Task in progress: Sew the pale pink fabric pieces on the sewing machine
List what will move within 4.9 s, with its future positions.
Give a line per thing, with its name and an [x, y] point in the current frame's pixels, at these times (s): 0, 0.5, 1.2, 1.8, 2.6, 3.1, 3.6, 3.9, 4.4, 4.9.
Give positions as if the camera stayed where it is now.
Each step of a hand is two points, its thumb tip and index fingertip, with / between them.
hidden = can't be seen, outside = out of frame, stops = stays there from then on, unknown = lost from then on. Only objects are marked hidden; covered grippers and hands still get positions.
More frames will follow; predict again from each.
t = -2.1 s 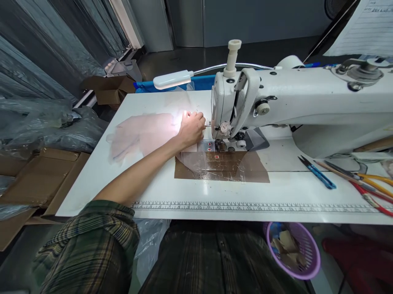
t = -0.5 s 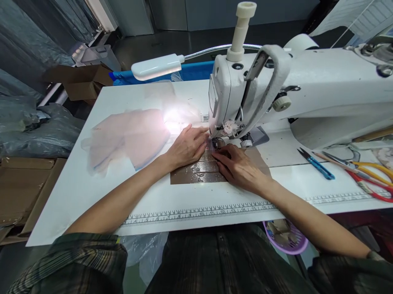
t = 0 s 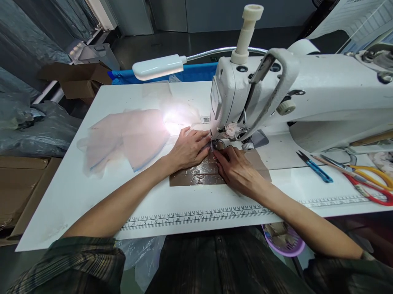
sheer pale pink fabric piece: [206, 162] [205, 162] [207, 159] [209, 159] [209, 158] [210, 158] [211, 157] stops
left hand: [208, 148]/[210, 145] [208, 146]/[208, 145] [204, 151]/[211, 152] stops
right hand: [223, 163]/[214, 155] [224, 164]/[215, 155] [224, 164]/[216, 153] [226, 162]/[218, 154] [222, 165]/[215, 155] [225, 163]/[218, 154] [229, 161]/[220, 156] [231, 158]/[223, 155] [229, 144]/[229, 155] [230, 143]/[228, 153]

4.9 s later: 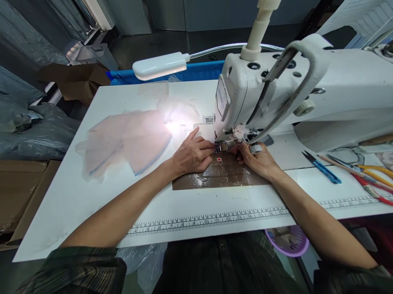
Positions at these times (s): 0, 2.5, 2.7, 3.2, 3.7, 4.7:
sheer pale pink fabric piece: [212, 157] [199, 156] [199, 156] [198, 155] stops
blue thread snips: [322, 167] [322, 167] [324, 169] [333, 167] [218, 153] [214, 153]
left hand: [209, 154]/[215, 154] [202, 145]/[200, 149] [203, 143]/[199, 147] [202, 142]/[197, 148] [204, 140]/[198, 147] [204, 139]/[202, 146]

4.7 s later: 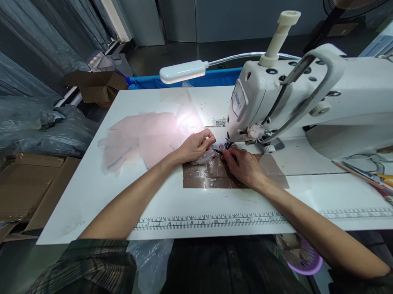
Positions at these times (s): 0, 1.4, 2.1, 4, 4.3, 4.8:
sheer pale pink fabric piece: [206, 156] [213, 154] [214, 154] [204, 99] [202, 107] [192, 110]
blue thread snips: [223, 154] [230, 153] [228, 153] [310, 158] [310, 159] [316, 165]
left hand: [216, 140]/[212, 146] [215, 150]/[215, 152] [216, 150]/[214, 156] [211, 97]/[208, 97] [203, 118]/[202, 117] [184, 116]/[188, 110]
right hand: [223, 151]/[225, 162] [228, 148]/[228, 163] [225, 149]/[225, 165] [304, 165]/[302, 154] [305, 165]/[303, 155] [312, 164]/[312, 155]

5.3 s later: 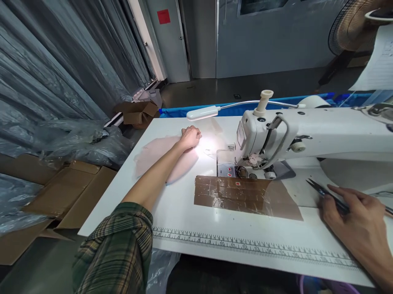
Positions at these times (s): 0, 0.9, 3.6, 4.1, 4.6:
sheer pale pink fabric piece: hidden hidden [167, 167] [229, 211] [259, 203]
left hand: [201, 137]/[200, 139] [209, 131]/[208, 128] [183, 171]/[180, 173] [241, 199]/[237, 201] [247, 215]/[242, 201]
right hand: [325, 196]/[327, 187] [320, 196]/[318, 193] unknown

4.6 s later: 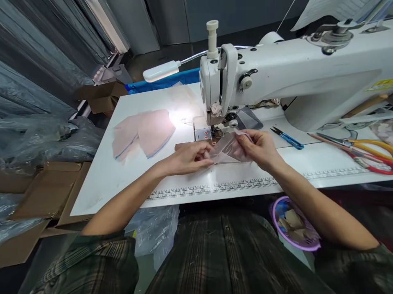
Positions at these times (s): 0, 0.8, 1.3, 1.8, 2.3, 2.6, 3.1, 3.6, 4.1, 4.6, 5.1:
sheer pale pink fabric piece: [226, 154] [215, 168] [216, 176] [209, 162] [207, 150] [206, 148] [205, 148] [203, 148] [205, 150] [219, 151] [218, 151]
left hand: [216, 164]/[213, 156] [192, 159]/[187, 165] [191, 162]/[189, 169] [204, 147]/[200, 149] [193, 134]/[191, 138] [189, 132]/[184, 137] [189, 133]/[183, 138] [184, 131]/[185, 132] [188, 140]/[181, 138] [205, 177]/[213, 153] [208, 179]/[213, 152]
right hand: [231, 134]/[229, 143] [233, 150]/[235, 160] [243, 168]/[237, 178] [214, 155]/[207, 142] [212, 135]/[217, 140] [215, 130]/[218, 140] [215, 130]/[218, 138] [213, 149]/[215, 145] [221, 141]/[225, 141] [227, 133]/[233, 135] [222, 143]/[230, 147]

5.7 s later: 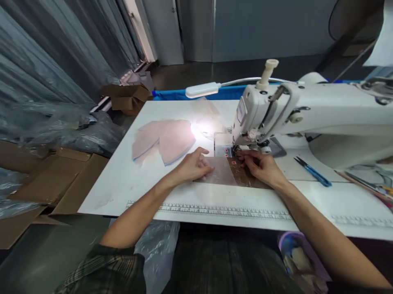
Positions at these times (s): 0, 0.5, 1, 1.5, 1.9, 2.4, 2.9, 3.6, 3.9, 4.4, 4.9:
sheer pale pink fabric piece: [218, 170] [217, 171] [217, 170] [219, 170] [219, 170] [220, 169] [219, 169] [227, 168] [227, 171] stops
left hand: [217, 170]/[211, 157] [214, 165]/[207, 149] [211, 158]/[203, 146] [214, 159]/[205, 146] [214, 159]/[205, 147] [212, 159]/[205, 147] [212, 160]/[205, 147] [223, 161]/[224, 158] [230, 167]/[232, 160] [228, 166]/[233, 156] [228, 166]/[233, 156]
right hand: [241, 159]/[235, 155] [237, 170]/[226, 163] [241, 167]/[229, 162] [243, 167]/[231, 163] [243, 167]/[231, 162] [247, 166]/[234, 162] [244, 173]/[232, 170] [243, 177]/[232, 176] [243, 175]/[232, 174] stops

